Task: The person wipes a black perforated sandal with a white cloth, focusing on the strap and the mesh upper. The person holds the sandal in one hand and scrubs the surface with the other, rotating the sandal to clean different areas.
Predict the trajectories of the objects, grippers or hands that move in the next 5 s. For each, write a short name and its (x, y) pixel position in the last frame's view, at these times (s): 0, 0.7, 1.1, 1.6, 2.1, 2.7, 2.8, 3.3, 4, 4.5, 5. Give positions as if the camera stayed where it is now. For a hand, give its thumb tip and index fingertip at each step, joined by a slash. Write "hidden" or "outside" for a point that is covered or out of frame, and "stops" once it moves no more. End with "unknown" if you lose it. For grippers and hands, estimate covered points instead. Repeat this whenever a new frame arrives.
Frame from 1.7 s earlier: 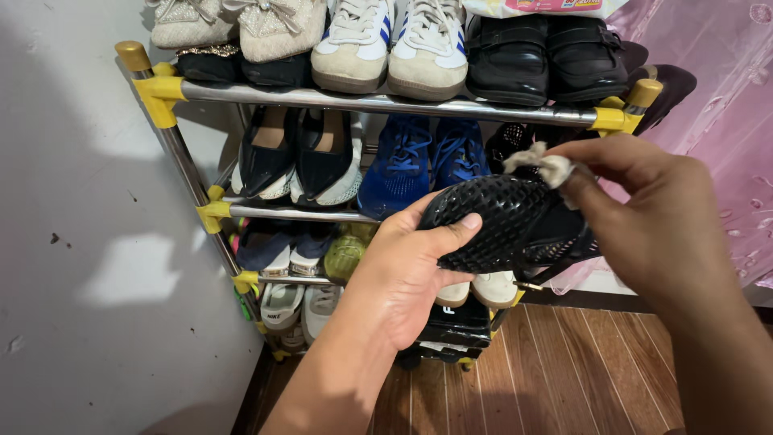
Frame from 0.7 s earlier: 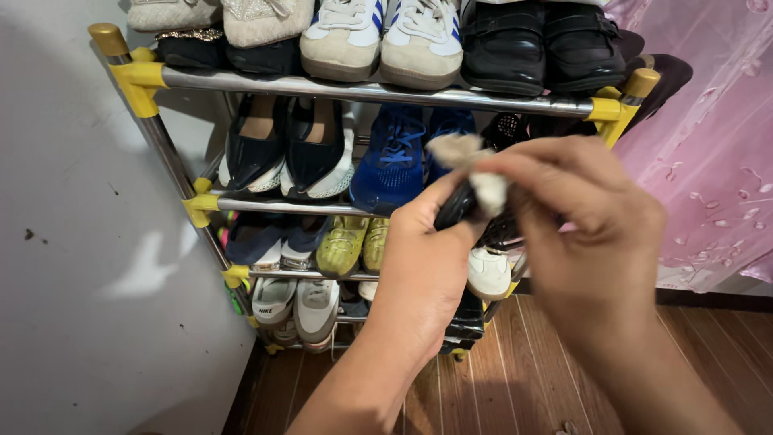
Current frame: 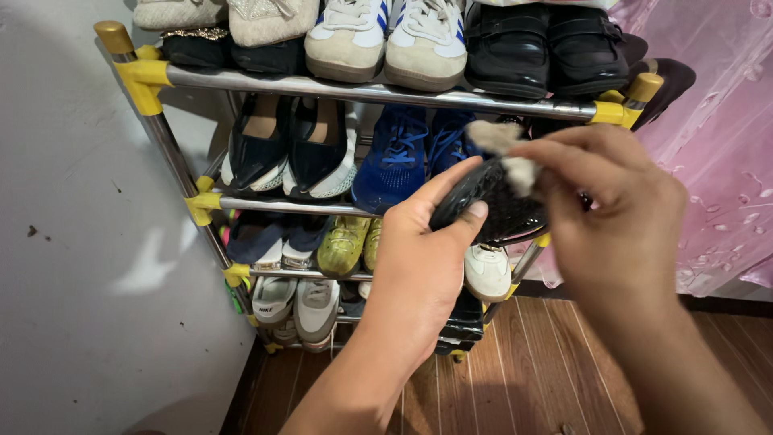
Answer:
black perforated sandal: (495, 203) (496, 200) (463, 203) (466, 204) (495, 202) (459, 205) (449, 206) (441, 214) (463, 208) (485, 181) (491, 169)
crumpled white cloth: (510, 155) (526, 160) (479, 167) (489, 170) (516, 160) (485, 172) (469, 176) (455, 182) (480, 168) (638, 162) (697, 158)
left hand: (486, 205)/(486, 167) (479, 205)/(477, 165) (479, 202)/(478, 162) (484, 210)/(485, 166) (483, 209)/(481, 170) (478, 203)/(474, 165) (473, 212)/(471, 166) (468, 223)/(467, 171) (463, 210)/(460, 173) (409, 198)/(421, 175) (405, 187)/(406, 143)
right hand: (550, 173)/(521, 149) (553, 165)/(535, 141) (519, 188)/(492, 165) (523, 186)/(494, 160) (544, 171)/(515, 146) (518, 191)/(494, 164) (503, 193)/(481, 169) (491, 206)/(469, 184) (520, 185)/(485, 156) (658, 160)/(651, 147) (706, 163)/(690, 151)

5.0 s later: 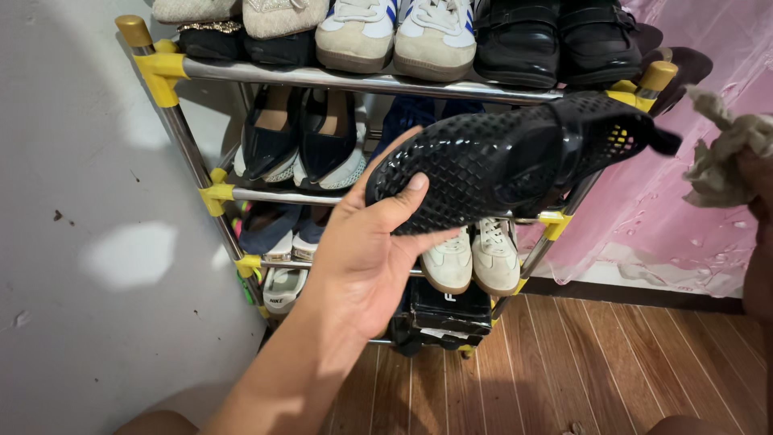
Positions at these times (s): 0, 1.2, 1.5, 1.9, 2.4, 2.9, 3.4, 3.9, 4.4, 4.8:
black perforated sandal: (507, 162) (514, 167) (531, 139) (514, 172) (488, 223) (498, 229) (497, 219) (495, 234) (493, 231) (478, 239)
crumpled white cloth: (727, 155) (644, 135) (703, 33) (578, 100) (499, 191) (491, 202) (514, 170) (542, 147) (550, 151) (545, 157)
left hand: (420, 179)/(422, 136) (478, 231)/(466, 204) (493, 224)/(419, 123) (494, 226)/(414, 131) (483, 244)/(428, 183) (493, 252)/(434, 190) (488, 252)/(433, 201) (491, 265)/(488, 220) (484, 266)/(482, 221) (462, 263)/(470, 243)
right hand: (736, 160)/(719, 148) (677, 123)/(673, 91) (692, 61)/(679, 43) (619, 107)/(592, 109) (541, 210)/(504, 182) (534, 209)/(501, 190) (561, 182)/(539, 163) (583, 164)/(561, 155) (594, 161)/(566, 155) (582, 175)/(558, 167)

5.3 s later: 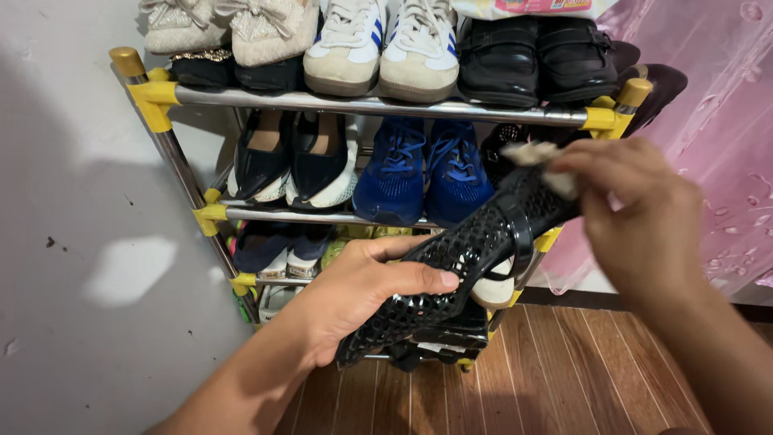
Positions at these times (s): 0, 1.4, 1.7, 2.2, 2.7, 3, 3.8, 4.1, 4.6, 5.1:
black perforated sandal: (473, 248) (483, 278) (484, 279) (480, 282) (469, 290) (476, 285) stops
crumpled white cloth: (543, 164) (564, 192) (562, 194) (544, 198) (497, 255) (512, 222) (499, 249) (501, 249) (490, 254) (510, 247)
left hand: (446, 283)/(460, 261) (460, 307)/(472, 280) (463, 310)/(471, 281) (466, 314)/(478, 280) (465, 317)/(475, 283) (470, 318)/(473, 283) (482, 314)/(479, 274) (479, 316)/(473, 274) (476, 319)/(475, 286) (475, 321)/(474, 284)
right hand: (579, 173)/(555, 158) (600, 200)/(572, 192) (589, 205)/(565, 193) (575, 219)/(553, 206) (522, 261)/(494, 248) (541, 230)/(513, 218) (526, 275)/(503, 252) (535, 263)/(509, 242) (527, 284)/(494, 260) (547, 260)/(528, 256)

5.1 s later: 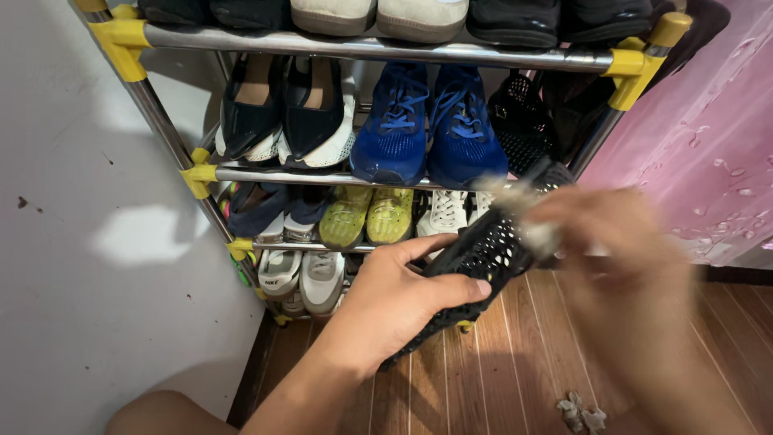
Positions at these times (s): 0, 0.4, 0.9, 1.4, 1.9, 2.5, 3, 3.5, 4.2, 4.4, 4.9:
black perforated sandal: (483, 254) (489, 264) (480, 266) (469, 263) (470, 252) (466, 243) (458, 259) (445, 228) stops
crumpled white cloth: (522, 211) (543, 191) (553, 193) (501, 199) (514, 184) (529, 170) (474, 207) (546, 182) (534, 170) (519, 147) (495, 164)
left hand: (480, 290)/(480, 252) (469, 305)/(467, 260) (457, 310)/(473, 268) (456, 298)/(463, 251) (448, 293)/(452, 247) (449, 288)/(454, 241) (454, 293)/(462, 248) (397, 208)/(461, 244) (397, 194)/(468, 231) (427, 205)/(462, 233) (412, 197)/(461, 227)
right hand: (561, 225)/(541, 221) (563, 212)/(538, 187) (574, 213)/(554, 196) (546, 215)/(520, 200) (549, 208)/(526, 192) (564, 178)/(538, 158) (520, 218)/(487, 202) (566, 188)/(566, 172) (530, 191)/(533, 163) (520, 177)/(522, 149) (511, 181)/(500, 159)

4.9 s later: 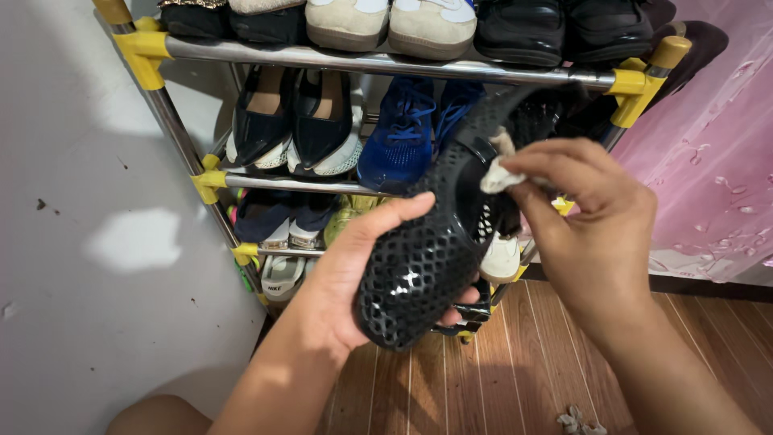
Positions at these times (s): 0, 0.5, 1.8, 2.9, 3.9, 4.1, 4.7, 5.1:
black perforated sandal: (449, 225) (456, 231) (465, 216) (500, 187) (505, 182) (500, 175) (491, 185) (488, 197)
crumpled white cloth: (500, 169) (501, 169) (504, 204) (600, 128) (634, 108) (603, 117) (592, 128) (589, 138)
left hand: (419, 199)/(466, 229) (431, 210)/(471, 240) (487, 275)/(410, 169) (455, 279)/(390, 157) (467, 286)/(465, 212) (467, 279)/(461, 212) (455, 285)/(455, 222) (426, 211)/(444, 231)
right hand: (515, 186)/(505, 165) (519, 185)/(509, 162) (476, 225)/(492, 199) (596, 139)/(602, 125) (634, 116)/(645, 104) (592, 143)/(603, 126) (587, 145)/(596, 131) (586, 160)/(593, 143)

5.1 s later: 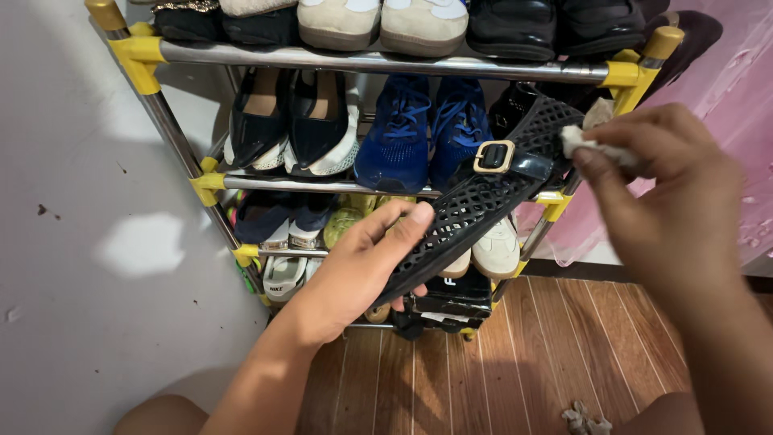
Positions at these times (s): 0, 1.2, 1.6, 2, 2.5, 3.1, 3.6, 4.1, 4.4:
black perforated sandal: (486, 196) (459, 251) (472, 242) (489, 205) (509, 218) (499, 209) (506, 193) (500, 182) (493, 170)
crumpled white cloth: (585, 135) (467, 217) (517, 190) (529, 186) (534, 180) (513, 194) (517, 206) (508, 235) (489, 213)
left hand: (424, 212)/(442, 231) (444, 211)/(466, 249) (462, 211)/(465, 248) (468, 205)/(452, 220) (482, 220)/(459, 232) (473, 210)/(454, 216) (475, 214)/(457, 220) (538, 238)/(468, 224) (480, 201)/(454, 211)
right hand: (582, 157)/(589, 141) (484, 251)/(477, 232) (532, 202)/(523, 187) (541, 195)/(537, 180) (546, 192)/(543, 176) (531, 208)/(527, 191) (543, 215)/(538, 199) (507, 256)/(538, 215) (498, 250)/(513, 198)

